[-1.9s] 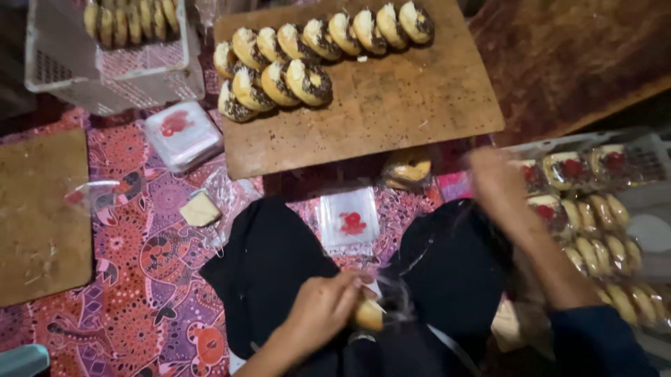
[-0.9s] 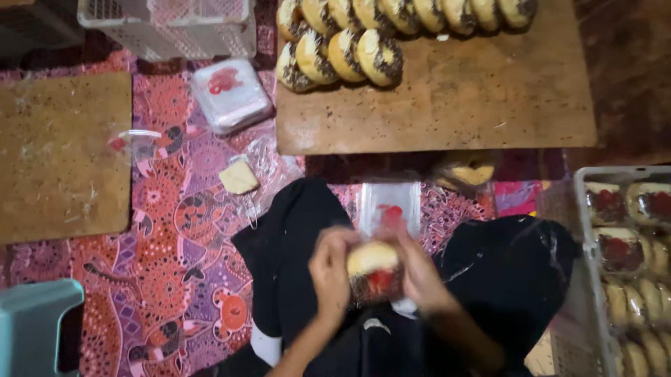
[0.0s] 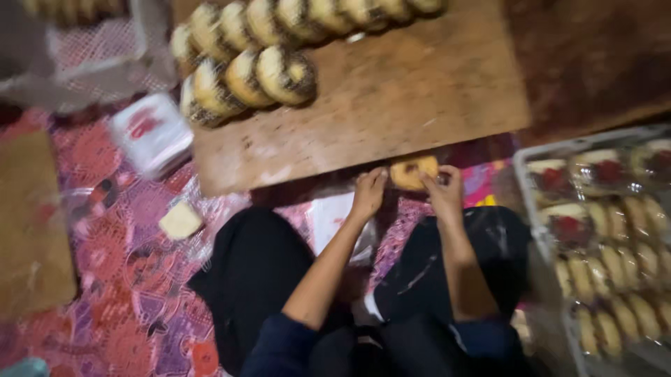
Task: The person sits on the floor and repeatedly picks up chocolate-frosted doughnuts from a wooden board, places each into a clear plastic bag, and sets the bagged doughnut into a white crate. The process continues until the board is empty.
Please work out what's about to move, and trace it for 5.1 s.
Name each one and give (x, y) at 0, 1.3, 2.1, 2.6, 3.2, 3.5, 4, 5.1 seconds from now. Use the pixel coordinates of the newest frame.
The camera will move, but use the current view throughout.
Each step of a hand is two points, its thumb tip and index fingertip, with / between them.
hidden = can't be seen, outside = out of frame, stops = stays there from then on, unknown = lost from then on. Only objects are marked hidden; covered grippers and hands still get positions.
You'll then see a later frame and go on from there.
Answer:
bagged doughnut: (413, 173) (465, 216) hidden hidden hidden hidden hidden hidden
chocolate-frosted doughnut: (286, 75) (286, 75) (286, 75) (286, 75) (281, 73) (336, 110) (360, 141) (345, 235)
clear plastic bag with red logo: hidden hidden hidden hidden (236, 215) (227, 228) (281, 198) (334, 236)
left hand: (382, 177)/(380, 177) (465, 217)/(462, 211) (302, 233)/(301, 229) (331, 235)/(321, 198) (215, 217)/(230, 205) (200, 230)/(217, 218) (250, 201)/(269, 185) (317, 231)/(336, 228)
right hand: (415, 177)/(428, 171) (539, 251)/(543, 231) (555, 173)/(561, 155) (325, 212)/(330, 204) (270, 115)/(301, 66) (332, 127)/(344, 60) (344, 183)/(410, 110) (356, 251)/(346, 233)

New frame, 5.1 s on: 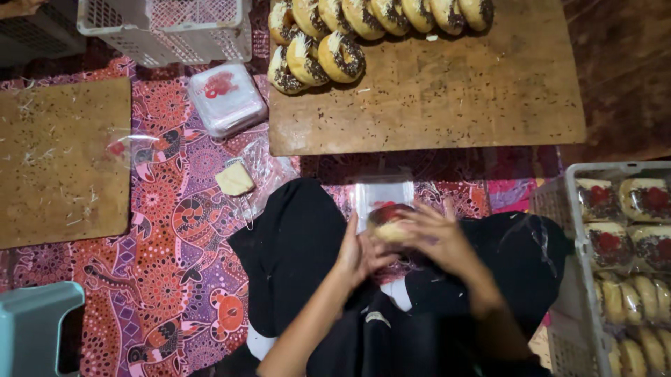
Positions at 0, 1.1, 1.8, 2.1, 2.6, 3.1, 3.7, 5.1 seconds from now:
chocolate-frosted doughnut: (392, 225) (437, 207) (434, 231) (434, 227) (434, 224) (432, 222) (435, 236) (434, 235)
stack of clear plastic bags: (384, 204) (384, 204) (384, 204) (384, 204) (380, 203) (389, 201) (235, 72) outside
clear plastic bag with red logo: (387, 221) (440, 201) (439, 217) (438, 214) (440, 212) (435, 210) (433, 224) (433, 222)
left hand: (369, 214)/(385, 217) (386, 202)/(384, 196) (410, 208)/(411, 197) (397, 195)/(388, 188) (377, 204)/(355, 197) (373, 196)/(374, 199) (239, 90)/(221, 65) outside
right hand: (409, 237)/(403, 218) (459, 193)/(454, 194) (450, 203)/(445, 205) (451, 201)/(446, 203) (453, 201)/(448, 201) (453, 198)/(446, 199) (450, 211)/(442, 212) (444, 208)/(437, 213)

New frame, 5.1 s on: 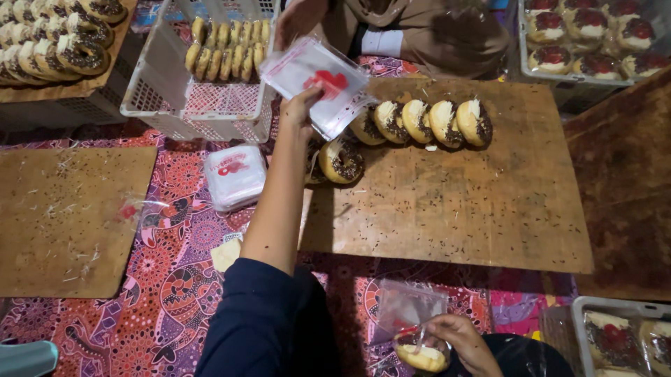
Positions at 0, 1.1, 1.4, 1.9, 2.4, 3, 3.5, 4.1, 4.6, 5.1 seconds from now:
chocolate-frosted doughnut: (421, 353) (376, 369) outside outside outside (242, 333) (267, 357) (438, 310) stops
chocolate-frosted doughnut: (342, 161) (342, 161) (342, 161) (342, 161) (342, 161) (342, 161) (342, 161) (342, 161) (342, 161) (339, 178)
clear plastic bag with red logo: (418, 341) (372, 356) outside outside outside (243, 333) (266, 354) (438, 310) stops
clear plastic bag with red logo: hidden hidden hidden hidden hidden hidden hidden (366, 317) (356, 314) (250, 312)
left hand: (317, 87)/(312, 81) (348, 345)/(334, 301) (365, 370)/(371, 352) outside outside (227, 366)/(229, 357) (251, 376)/(256, 372) (349, 309)/(347, 282) (343, 311)/(317, 279) (225, 294)/(244, 285)
right hand: (431, 328)/(424, 330) (395, 341)/(396, 338) (401, 367)/(394, 369) outside outside (296, 331)/(293, 333) (306, 347)/(312, 340) (403, 287)/(405, 280) (351, 325)/(352, 316) (317, 193)/(370, 161)

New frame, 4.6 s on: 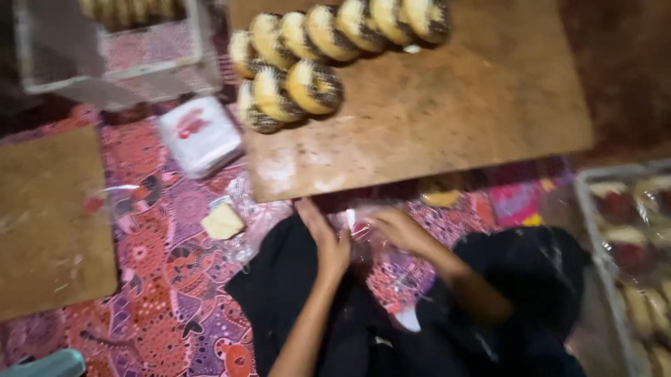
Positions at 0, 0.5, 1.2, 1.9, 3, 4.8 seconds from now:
chocolate-frosted doughnut: (315, 87) (300, 100) (374, 217) (390, 252) outside (437, 200)
clear plastic bag with red logo: (360, 227) (257, 256) (301, 229) (384, 246) outside (437, 200)
left hand: (346, 229)/(312, 208) (227, 247)/(243, 234) (272, 224)/(296, 203) (379, 249)/(390, 234) (364, 355)/(398, 335) (325, 234)/(297, 221)
right hand: (358, 237)/(356, 230) (288, 119)/(333, 69) (363, 238)/(429, 163) (431, 292)/(471, 252) (400, 358)/(388, 336) (348, 270)/(340, 228)

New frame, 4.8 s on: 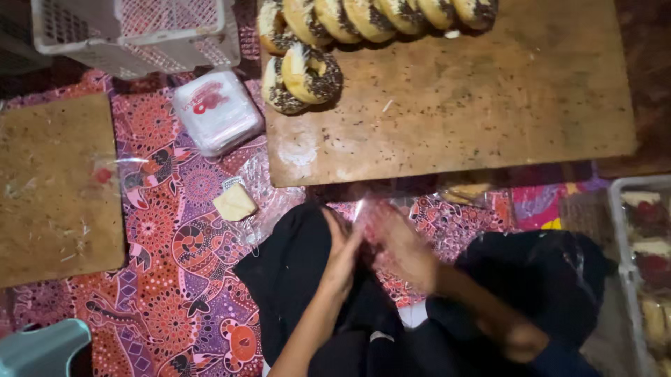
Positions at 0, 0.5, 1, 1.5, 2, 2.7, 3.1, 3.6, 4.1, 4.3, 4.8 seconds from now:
chocolate-frosted doughnut: (311, 73) (343, 100) (395, 148) (414, 242) (451, 269) outside (416, 367) (333, 269) (475, 207) (496, 199) (496, 199)
clear plastic bag with red logo: (367, 221) (280, 246) (320, 219) (384, 233) (456, 271) outside (417, 372) (331, 268) (475, 207) (496, 199) (496, 199)
left hand: (358, 224)/(329, 208) (257, 241)/(272, 229) (290, 219)/(310, 205) (380, 234)/(379, 218) (436, 271)/(424, 235) outside (388, 330)/(408, 314) (306, 300)/(308, 300) (377, 232)/(384, 211) (383, 234)/(379, 209) (391, 249)/(377, 212)
right hand: (379, 264)/(376, 220) (330, 131)/(374, 74) (383, 183)/(444, 118) (416, 286)/(498, 220) (487, 301)/(505, 277) (556, 322)/(597, 249) (429, 323)/(417, 309) (361, 276)/(363, 280) (497, 193)/(514, 191) (438, 207)/(442, 198) (380, 216)/(379, 195)

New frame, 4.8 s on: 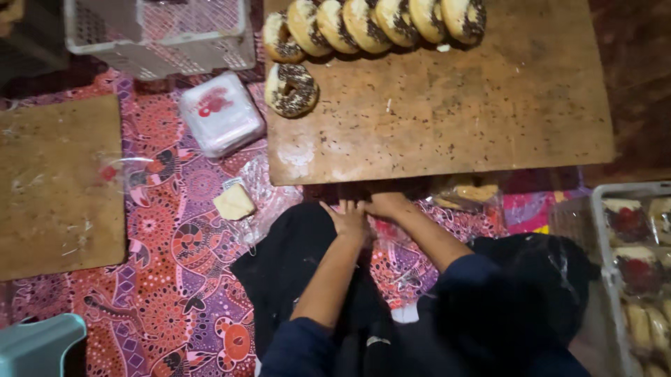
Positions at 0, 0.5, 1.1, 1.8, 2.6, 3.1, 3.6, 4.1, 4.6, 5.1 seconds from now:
chocolate-frosted doughnut: (291, 90) (291, 90) (291, 90) (392, 232) (467, 269) (439, 264) (446, 272) outside (408, 339) (311, 262)
clear plastic bag with red logo: (382, 225) (301, 227) (250, 244) (342, 212) (420, 249) (433, 261) (449, 281) outside (409, 342) (308, 260)
left hand: (374, 237)/(360, 201) (272, 223)/(295, 207) (228, 239)/(247, 225) (316, 212)/(312, 193) (441, 278)/(405, 224) (430, 257)/(436, 239) (428, 259)/(409, 227) (449, 358)/(457, 349) (388, 314)/(415, 297) (286, 282)/(290, 283)
right hand: (363, 206)/(363, 185) (336, 289)/(311, 256) (371, 157)/(405, 95) (395, 264)/(460, 186) (469, 308)/(577, 254) (443, 309)/(532, 241) (472, 288)/(473, 271) (484, 335)/(491, 319) (416, 333)/(412, 312) (342, 253)/(341, 250)

